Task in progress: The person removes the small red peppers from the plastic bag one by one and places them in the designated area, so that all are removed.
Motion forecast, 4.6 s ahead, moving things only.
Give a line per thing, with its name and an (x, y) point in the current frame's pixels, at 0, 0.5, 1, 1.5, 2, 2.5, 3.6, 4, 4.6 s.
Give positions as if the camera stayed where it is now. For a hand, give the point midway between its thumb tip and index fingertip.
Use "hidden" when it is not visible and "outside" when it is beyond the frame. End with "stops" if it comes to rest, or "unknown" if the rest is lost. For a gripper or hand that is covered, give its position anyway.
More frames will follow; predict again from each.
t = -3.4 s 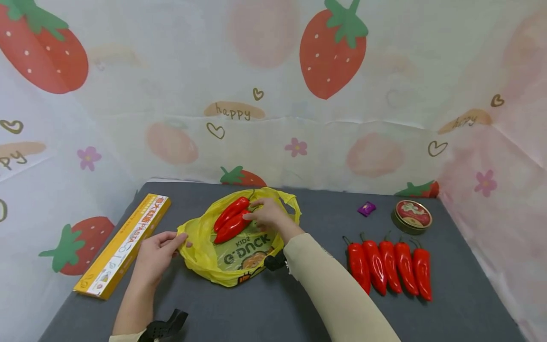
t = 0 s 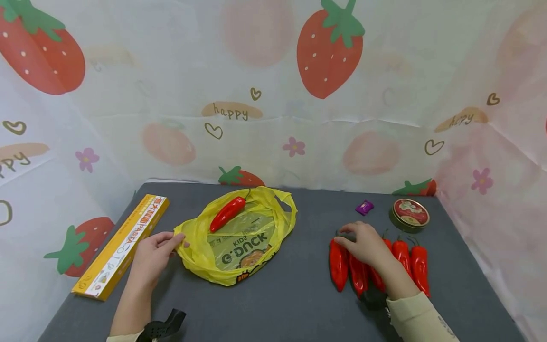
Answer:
red chili pepper: (228, 213) (228, 213) (228, 213) (228, 213) (227, 212) (220, 229) (212, 231) (213, 234) (240, 219)
right hand: (329, 231) (310, 216) (271, 200) (244, 193) (235, 198) (235, 209) (226, 210) (225, 215) (252, 214)

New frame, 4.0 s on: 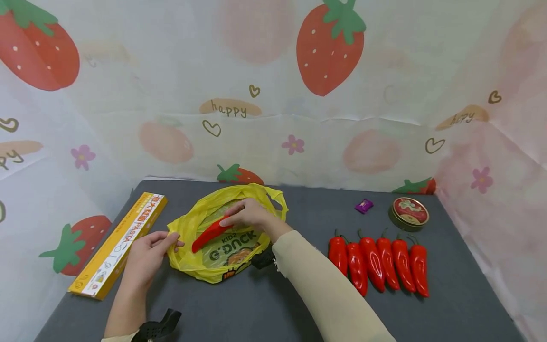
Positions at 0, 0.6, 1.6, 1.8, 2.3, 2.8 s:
red chili pepper: (211, 233) (238, 218) (316, 241) (317, 249) (320, 261) (319, 259)
right hand: (223, 214) (251, 212) (309, 213) (308, 226) (308, 230) (308, 231)

